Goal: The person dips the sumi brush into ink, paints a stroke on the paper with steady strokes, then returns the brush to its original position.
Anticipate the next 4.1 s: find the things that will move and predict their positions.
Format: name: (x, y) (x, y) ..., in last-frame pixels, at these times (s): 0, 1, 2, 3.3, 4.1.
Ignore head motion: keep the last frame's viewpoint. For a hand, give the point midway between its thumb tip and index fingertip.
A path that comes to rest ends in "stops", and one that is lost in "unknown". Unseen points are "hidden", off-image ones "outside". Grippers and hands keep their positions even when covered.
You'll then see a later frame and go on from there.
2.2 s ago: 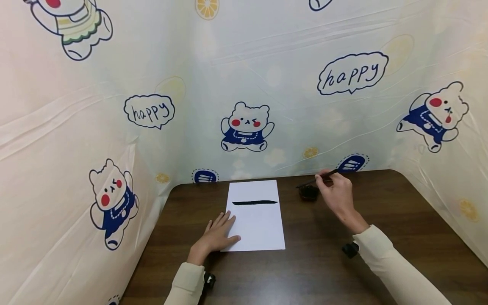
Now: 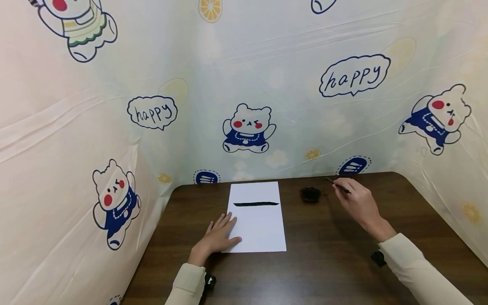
black sumi brush: (339, 186) (329, 195) (326, 205) (324, 215) (326, 216)
right hand: (328, 187) (323, 199) (320, 210) (322, 220) (321, 222)

